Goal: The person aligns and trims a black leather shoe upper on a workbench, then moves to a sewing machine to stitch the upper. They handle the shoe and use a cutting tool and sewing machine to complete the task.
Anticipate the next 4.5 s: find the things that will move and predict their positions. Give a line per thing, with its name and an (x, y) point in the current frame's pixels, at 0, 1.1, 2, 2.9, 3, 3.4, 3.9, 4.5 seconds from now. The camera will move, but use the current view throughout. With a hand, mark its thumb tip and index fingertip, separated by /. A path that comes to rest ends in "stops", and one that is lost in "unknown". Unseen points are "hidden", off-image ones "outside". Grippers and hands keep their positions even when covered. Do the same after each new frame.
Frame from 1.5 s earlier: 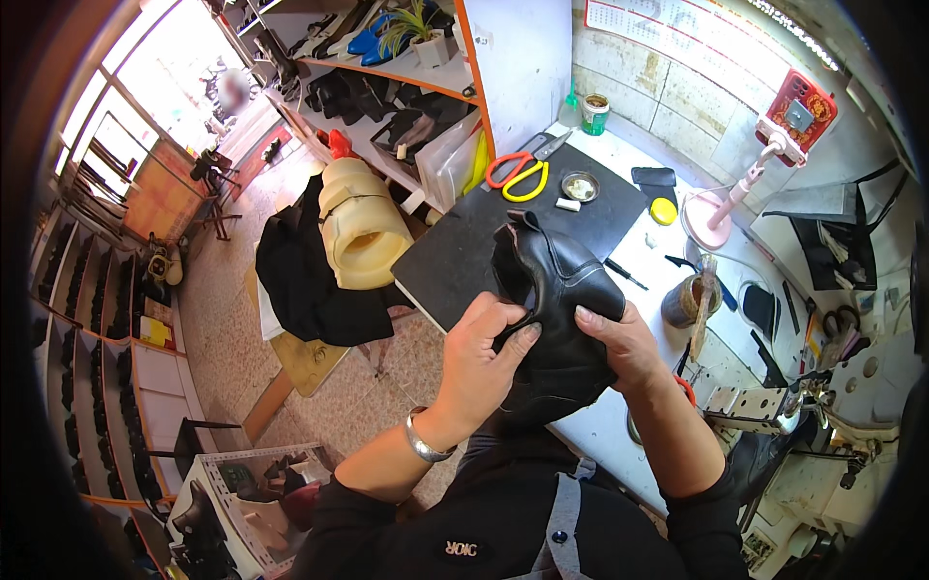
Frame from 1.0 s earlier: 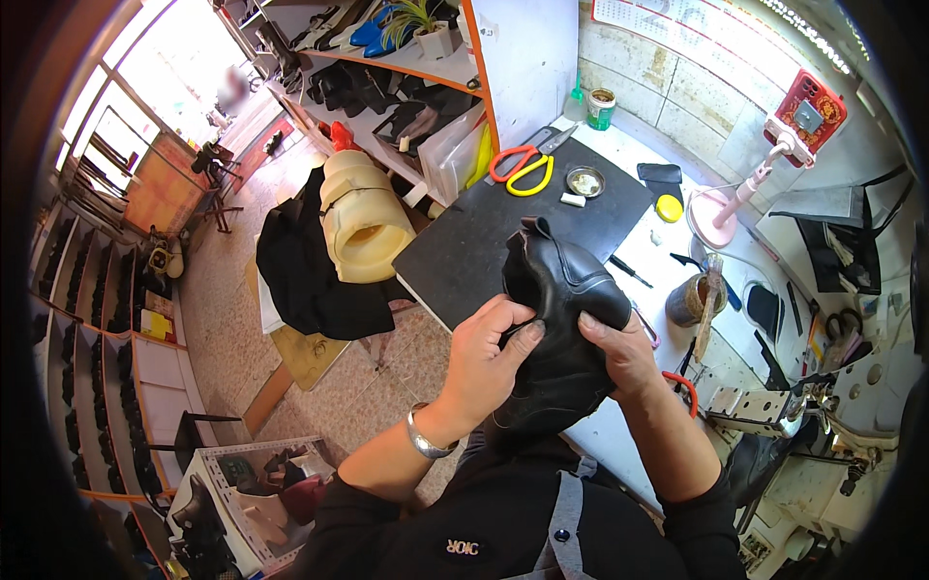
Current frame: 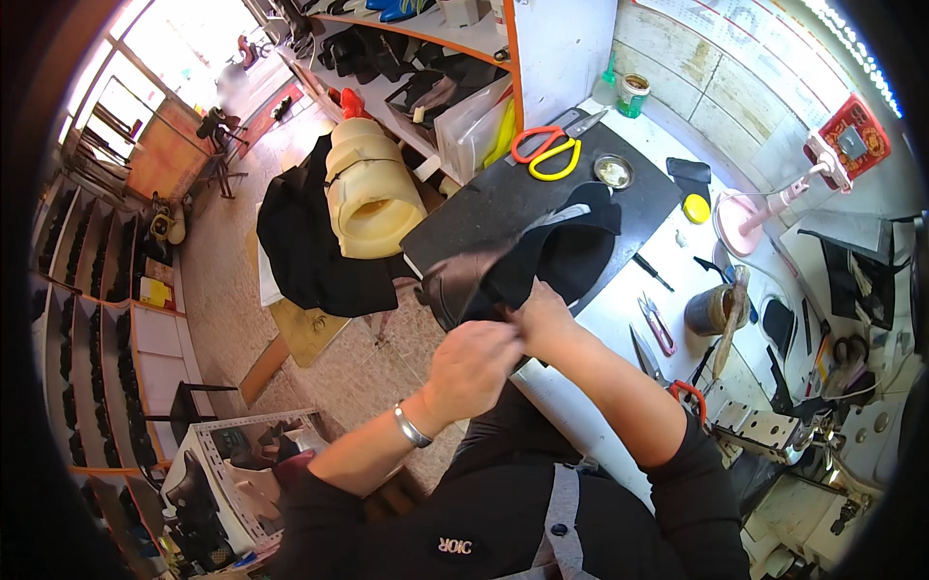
black leather shoe upper: (530, 264) (548, 264) (542, 257) (553, 254) stops
left hand: (503, 359)/(514, 344) (485, 291)/(503, 269) (502, 303)/(507, 279) (496, 260)/(495, 254) (493, 258)/(493, 256) (489, 253)/(490, 247) (488, 269)/(487, 266) (486, 283)/(492, 265)
right hand: (499, 308)/(513, 290) (508, 259)/(505, 254) (505, 241)/(501, 229) (523, 273)/(509, 262) (518, 272)/(506, 259) (504, 262)/(506, 253) (514, 263)/(509, 250) (522, 286)/(511, 274)

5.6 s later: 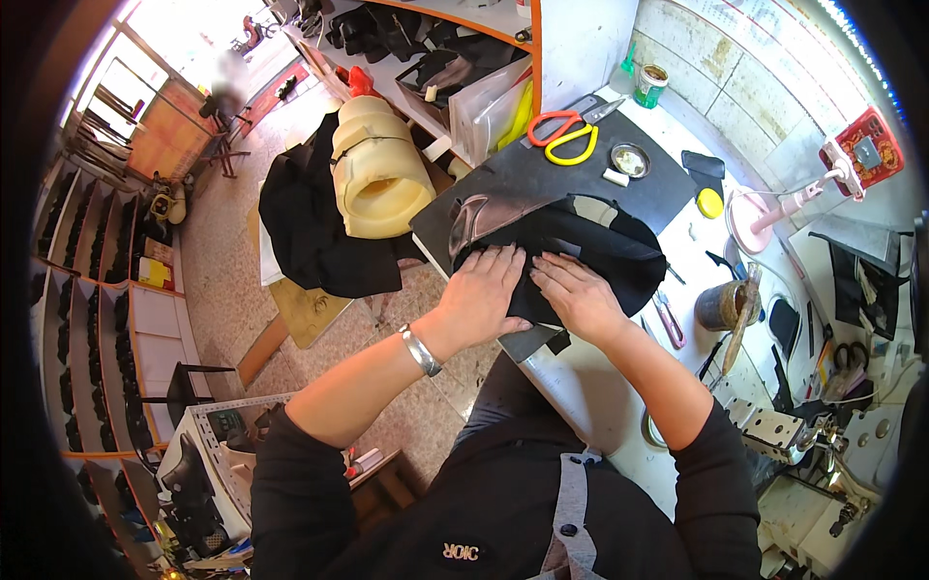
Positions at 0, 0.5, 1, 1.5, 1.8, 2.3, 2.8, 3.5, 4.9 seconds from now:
black leather shoe upper: (560, 251) (560, 253) (560, 251) (557, 251) (559, 250) (560, 252) (560, 249) (492, 207) (540, 437)
left hand: (523, 325)/(519, 253) (525, 329)/(522, 250) (530, 328)/(521, 262) (535, 328)/(533, 260) (528, 327)/(530, 258) (524, 325)/(524, 246) (519, 334)/(524, 254) (508, 258)/(517, 231) (562, 454)/(593, 402)
right hand: (547, 293)/(536, 272) (554, 272)/(551, 251) (537, 259)/(538, 251) (546, 242)/(544, 239) (546, 265)/(540, 252) (552, 297)/(543, 269) (586, 323)/(580, 288) (579, 217)/(592, 172) (587, 445)/(590, 438)

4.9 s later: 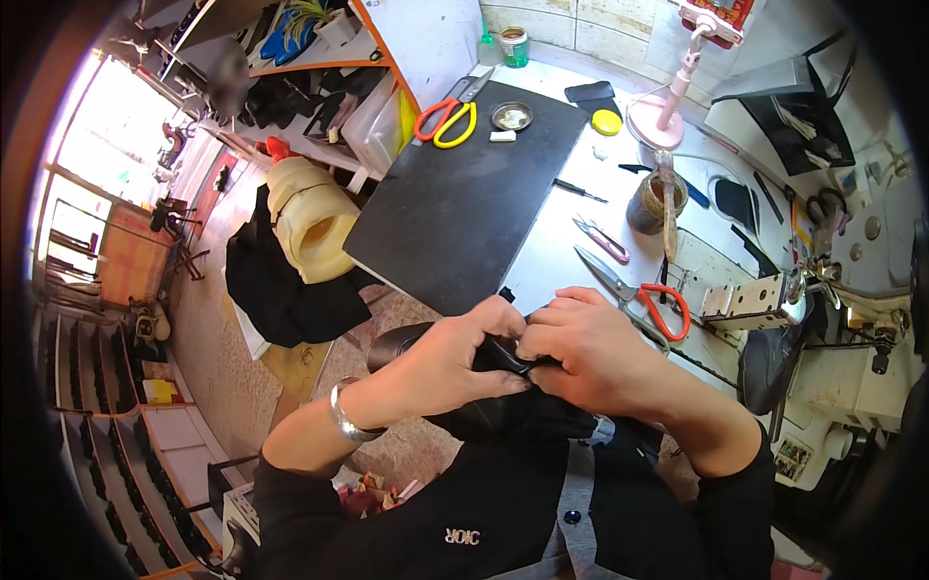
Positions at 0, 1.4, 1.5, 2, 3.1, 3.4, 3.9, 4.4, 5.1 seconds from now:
black leather shoe upper: (486, 380) (517, 326) (523, 328) (549, 336) (568, 339) (695, 403) (773, 401) (589, 288) (393, 246)
glue jar with brush: (656, 204) (656, 204) (656, 204) (656, 204) (656, 204) (656, 204) (656, 204) (656, 204) (617, 149)
left hand: (518, 391)/(526, 330) (498, 319)/(497, 299) (501, 323)/(501, 303) (509, 319)/(523, 309) (533, 350)/(532, 346) (659, 394)/(657, 388) (733, 325)/(737, 322) (511, 301)/(503, 220) (319, 231)/(321, 177)
right hand: (539, 375)/(537, 365) (563, 315)/(545, 313) (560, 314)/(542, 307) (564, 300)/(554, 272) (579, 315)/(571, 286) (714, 377)/(709, 339) (793, 373)/(790, 359) (758, 411)/(766, 384) (601, 174)/(623, 164)

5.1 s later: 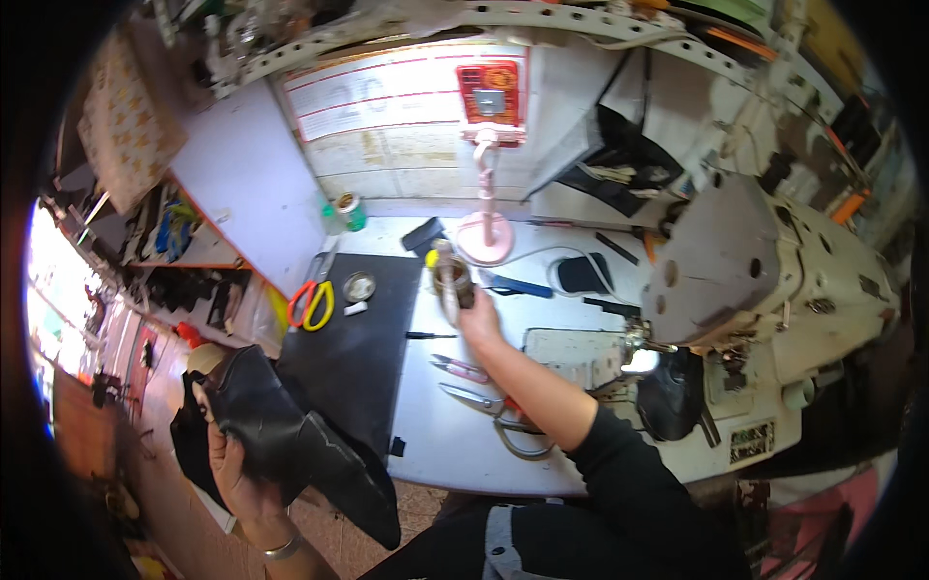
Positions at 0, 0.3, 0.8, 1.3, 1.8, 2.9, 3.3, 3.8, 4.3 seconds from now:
black leather shoe upper: (290, 435) (334, 418) (521, 402) (531, 403) (539, 406) (355, 360) (351, 375) stops
sewing machine handwheel: (893, 307) (893, 307) (885, 293) (888, 291) (880, 274) (891, 309) stops
left hand: (234, 441)/(223, 402) (281, 429)/(273, 369) (505, 366)/(505, 354) (522, 356)/(523, 346) (536, 365)/(534, 357) (388, 333)/(374, 314) (752, 302)/(773, 265) (635, 453)/(641, 444) (646, 381)/(651, 386)
right hand: (451, 307)/(469, 288) (564, 430)/(581, 397) (887, 324)/(882, 320) (898, 289)/(894, 281) (880, 240)/(881, 239) (731, 396)/(750, 392) (732, 436)/(721, 439) (701, 455)/(726, 444) (741, 377)/(759, 371)

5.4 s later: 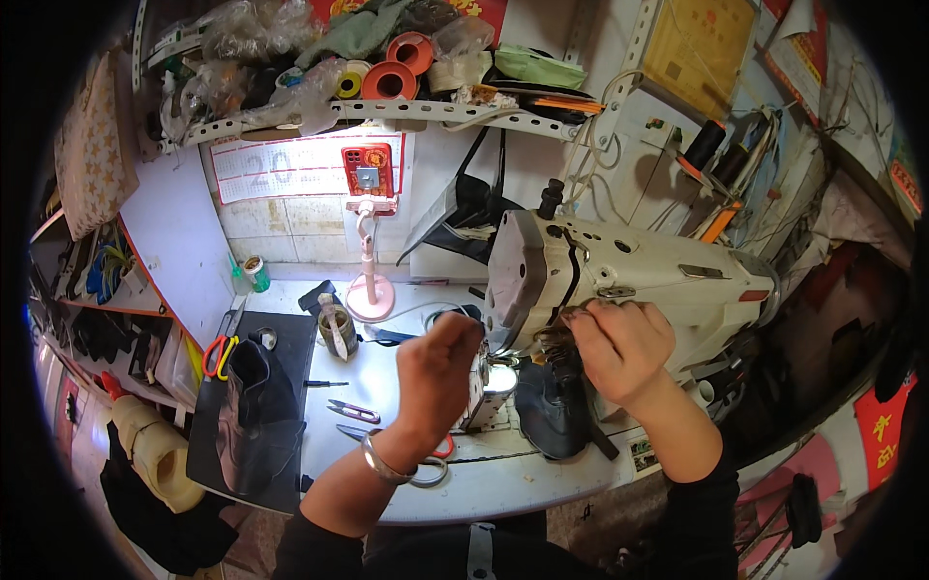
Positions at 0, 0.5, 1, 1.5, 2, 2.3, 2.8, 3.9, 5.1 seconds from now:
pink thread snips: (354, 412) (354, 412) (354, 412) (354, 412) (354, 412) (354, 412) (354, 412) (478, 482) (549, 425)
left hand: (472, 333)/(471, 337) (483, 398)/(481, 396) (458, 429)/(460, 430) (469, 359)/(471, 366) (513, 426)/(510, 426) (501, 477)/(500, 475) (471, 462)/(482, 457) (515, 420)/(513, 418) (523, 430)/(521, 427)
right hand: (579, 325)/(573, 319) (511, 408)/(498, 386) (506, 446)/(499, 433) (553, 384)/(558, 393) (544, 402)/(544, 390) (515, 439)/(505, 431) (482, 467)/(480, 464) (481, 481)/(475, 468) (529, 431)/(537, 422)

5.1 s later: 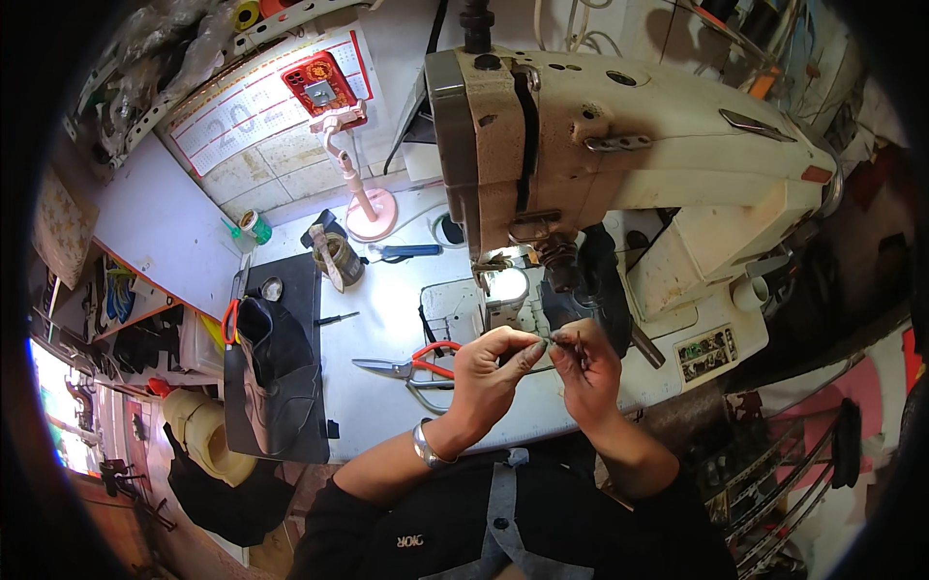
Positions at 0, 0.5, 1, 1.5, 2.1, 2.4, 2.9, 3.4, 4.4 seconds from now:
pink thread snips: (566, 345) (551, 302) (532, 294) hidden hidden hidden (500, 386) (533, 391) (533, 391)
left hand: (540, 349)/(538, 344) (527, 350)/(523, 348) (523, 346)/(519, 340) (483, 299)/(478, 298) (479, 295)/(475, 292) (478, 289)/(474, 289) (469, 282)/(464, 283) (464, 283)/(458, 277) (492, 364)/(493, 355)
right hand: (547, 350)/(557, 338) (541, 312)/(537, 300) (510, 299)/(516, 296) (507, 291)/(516, 284) (508, 285)/(512, 283) (506, 287)/(512, 278) (506, 399)/(508, 376) (489, 276)/(503, 246) (692, 312)/(712, 279)

